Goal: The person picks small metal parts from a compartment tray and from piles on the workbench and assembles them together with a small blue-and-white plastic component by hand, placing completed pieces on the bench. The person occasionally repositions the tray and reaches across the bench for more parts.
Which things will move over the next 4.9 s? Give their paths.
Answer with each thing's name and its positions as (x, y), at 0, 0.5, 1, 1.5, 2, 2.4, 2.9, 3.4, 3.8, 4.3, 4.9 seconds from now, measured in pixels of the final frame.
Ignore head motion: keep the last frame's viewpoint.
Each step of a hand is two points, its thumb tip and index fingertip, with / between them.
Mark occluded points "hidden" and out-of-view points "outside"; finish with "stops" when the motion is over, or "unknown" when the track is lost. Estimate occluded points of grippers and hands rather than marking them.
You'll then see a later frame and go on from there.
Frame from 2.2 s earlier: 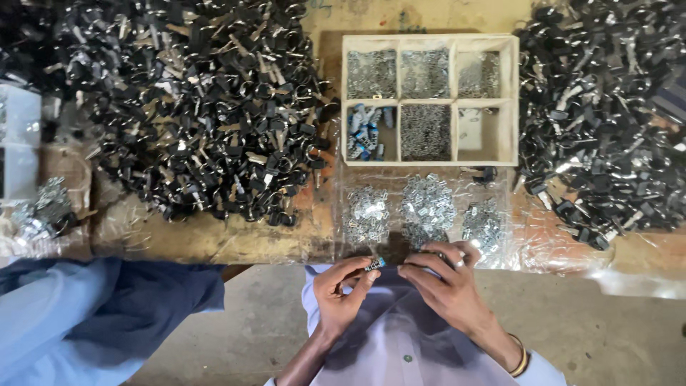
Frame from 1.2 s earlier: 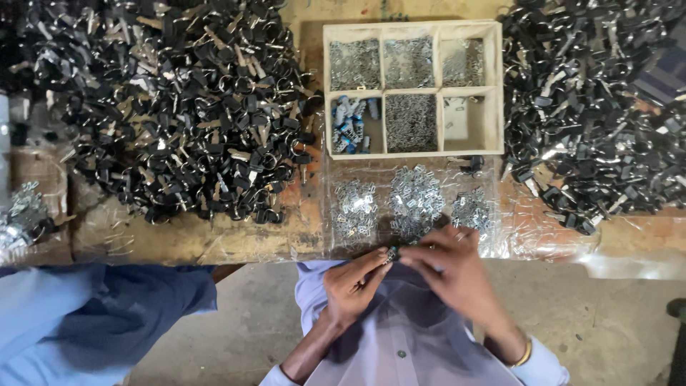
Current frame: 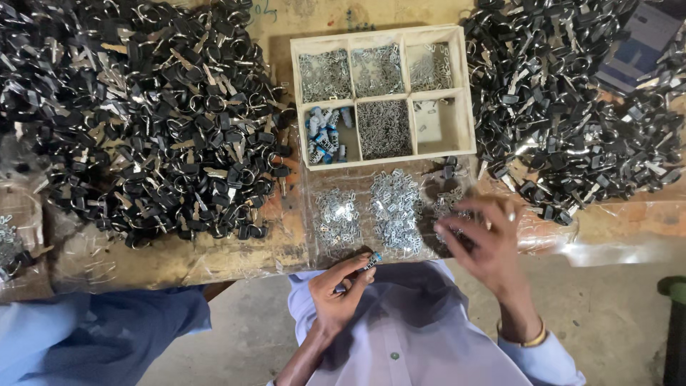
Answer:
blue-tipped lock cylinder: (371, 262) (374, 260) (374, 260) (375, 260) (369, 263) (345, 270) (364, 268) (375, 265) (404, 280) (375, 266) (367, 267)
left hand: (370, 272)/(365, 258) (370, 272)/(365, 259) (371, 272)/(365, 259) (372, 272)/(366, 259) (367, 273)/(360, 262) (343, 281)/(335, 272) (362, 279)/(357, 267) (367, 279)/(364, 268) (398, 291)/(396, 280) (373, 279)/(366, 265) (365, 278)/(359, 266)
right hand: (438, 229)/(443, 220) (434, 266)/(439, 249) (436, 265)/(438, 247) (420, 268)/(424, 256) (380, 270)/(382, 262) (359, 274)/(356, 255) (389, 268)/(391, 260) (383, 275)/(387, 267) (415, 286)/(415, 274) (434, 272)/(430, 257) (379, 275)/(382, 269)

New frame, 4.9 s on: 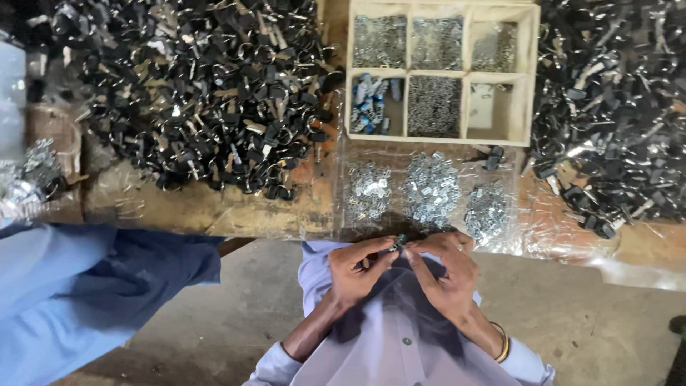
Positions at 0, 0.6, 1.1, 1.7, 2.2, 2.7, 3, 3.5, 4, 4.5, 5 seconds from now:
blue-tipped lock cylinder: (398, 243) (380, 251) (354, 249) (377, 247) (385, 248) (374, 241) (378, 243) (393, 248) (411, 261) (426, 266) (426, 290)
black-headed keys on a ring: (492, 159) (492, 159) (492, 159) (492, 159) (492, 159) (492, 159) (492, 159) (492, 159) (499, 164) (440, 248) (447, 267)
left hand: (392, 255)/(388, 241) (370, 263)/(369, 250) (350, 260)/(343, 251) (374, 259)/(368, 247) (379, 258)/(377, 248) (370, 253)/(363, 241) (375, 254)/(369, 240) (380, 261)/(381, 254) (402, 263)/(407, 255) (418, 269)/(424, 264) (421, 292)/(418, 276)
right hand: (410, 253)/(416, 247) (387, 265)/(396, 262) (366, 262)/(365, 247) (400, 249)/(400, 246) (391, 262)/(396, 251) (397, 258)/(401, 243) (396, 261)/(396, 253) (393, 264)/(401, 240) (506, 174)/(517, 157) (451, 265)/(452, 250) (447, 308)/(447, 297)

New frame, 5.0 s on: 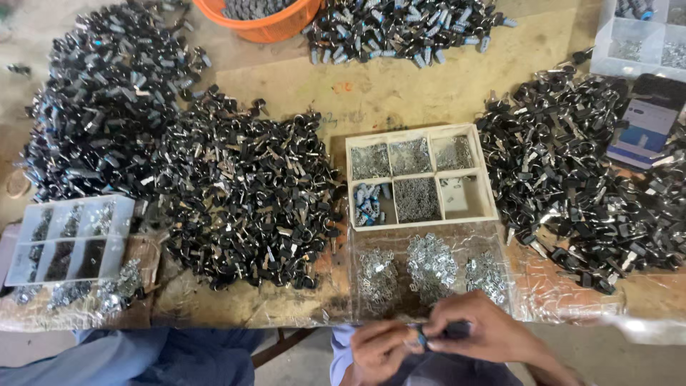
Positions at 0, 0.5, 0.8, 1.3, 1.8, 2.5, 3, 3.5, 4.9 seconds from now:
black-headed keys on a ring: hidden hidden hidden (556, 251) (478, 239) hidden hidden hidden hidden
left hand: (420, 346)/(413, 330) (424, 370)/(423, 351) (398, 303)/(395, 286) (379, 207)/(376, 186) (377, 199)/(377, 183) (393, 201)/(395, 188) (388, 193)/(389, 179) (388, 190)/(388, 176) (390, 197)/(388, 185)
right hand: (432, 349)/(430, 338) (546, 233)/(550, 221) (570, 264)/(582, 249) (562, 249)/(566, 243) (493, 244)/(489, 233) (450, 213)/(448, 205) (409, 196)/(409, 187) (408, 186)/(406, 177) (407, 186)/(399, 177)

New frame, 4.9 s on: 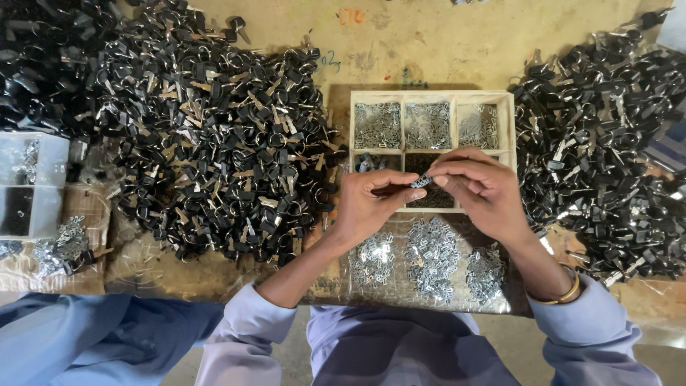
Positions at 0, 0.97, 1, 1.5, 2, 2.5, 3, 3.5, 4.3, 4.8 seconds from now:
right hand: (441, 181)/(433, 170) (430, 186)/(425, 173) (431, 186)/(425, 173) (428, 187)/(422, 179) (426, 186)/(422, 180) (427, 187)/(422, 175) (434, 183)/(434, 174) (427, 184)/(422, 183) (436, 183)/(436, 171) (433, 184)/(427, 176)

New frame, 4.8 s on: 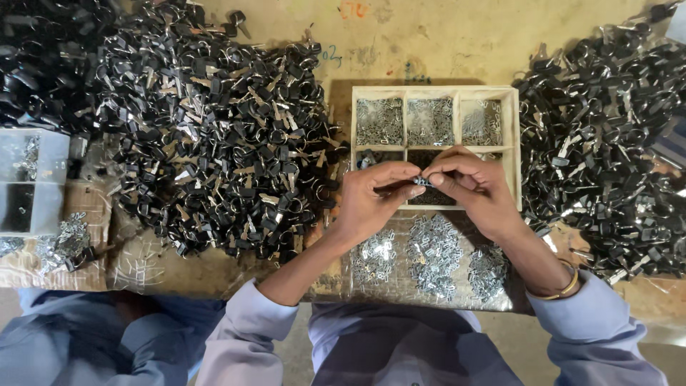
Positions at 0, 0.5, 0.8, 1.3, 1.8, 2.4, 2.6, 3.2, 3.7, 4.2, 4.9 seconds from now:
blue-tipped lock cylinder: (420, 181) (419, 182) (428, 181) (421, 182) (426, 183) (423, 184) (426, 182) (424, 208) (412, 323) (412, 318) (417, 312)
black-headed keys on a ring: hidden hidden hidden hidden hidden hidden hidden (507, 231) (490, 227) stops
left hand: (418, 189)/(417, 168) (419, 191)/(417, 175) (419, 191)/(417, 177) (417, 191)/(417, 176) (419, 193)/(418, 179) (417, 192)/(415, 180) (417, 192)/(416, 180) (415, 216)/(414, 207) (407, 333)/(401, 320) (409, 326)/(406, 310) (413, 321)/(410, 308)
right hand: (436, 181)/(430, 173) (433, 184)/(427, 173) (441, 176)/(440, 167) (435, 185)/(426, 175) (445, 183)/(439, 160) (445, 183)/(432, 167) (471, 176)/(444, 147) (509, 240)/(522, 237) (497, 239)/(506, 228) (473, 298)/(483, 293) (460, 325)/(461, 317)

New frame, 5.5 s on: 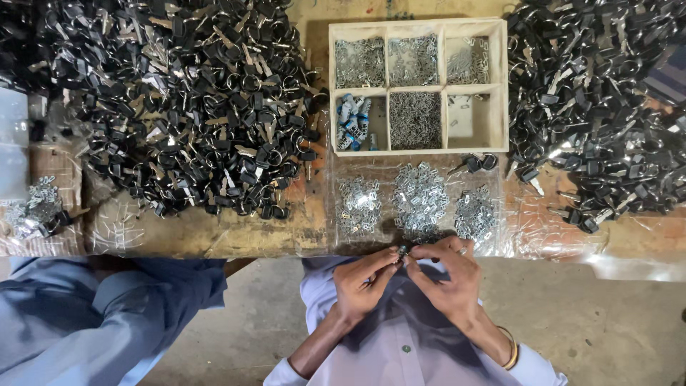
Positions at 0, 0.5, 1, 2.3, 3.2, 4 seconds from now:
blue-tipped lock cylinder: (402, 253) (373, 251) (384, 253) (397, 253) (394, 253) (366, 256)
left hand: (394, 265)/(391, 253) (368, 263)/(362, 249) (381, 263)/(376, 249) (394, 263)/(388, 250) (388, 263)/(384, 252) (365, 267)/(358, 256)
right hand: (410, 263)/(416, 254) (386, 262)/(391, 234) (408, 261)/(406, 250) (452, 265)/(456, 246) (401, 262)/(409, 249) (399, 270)/(407, 265)

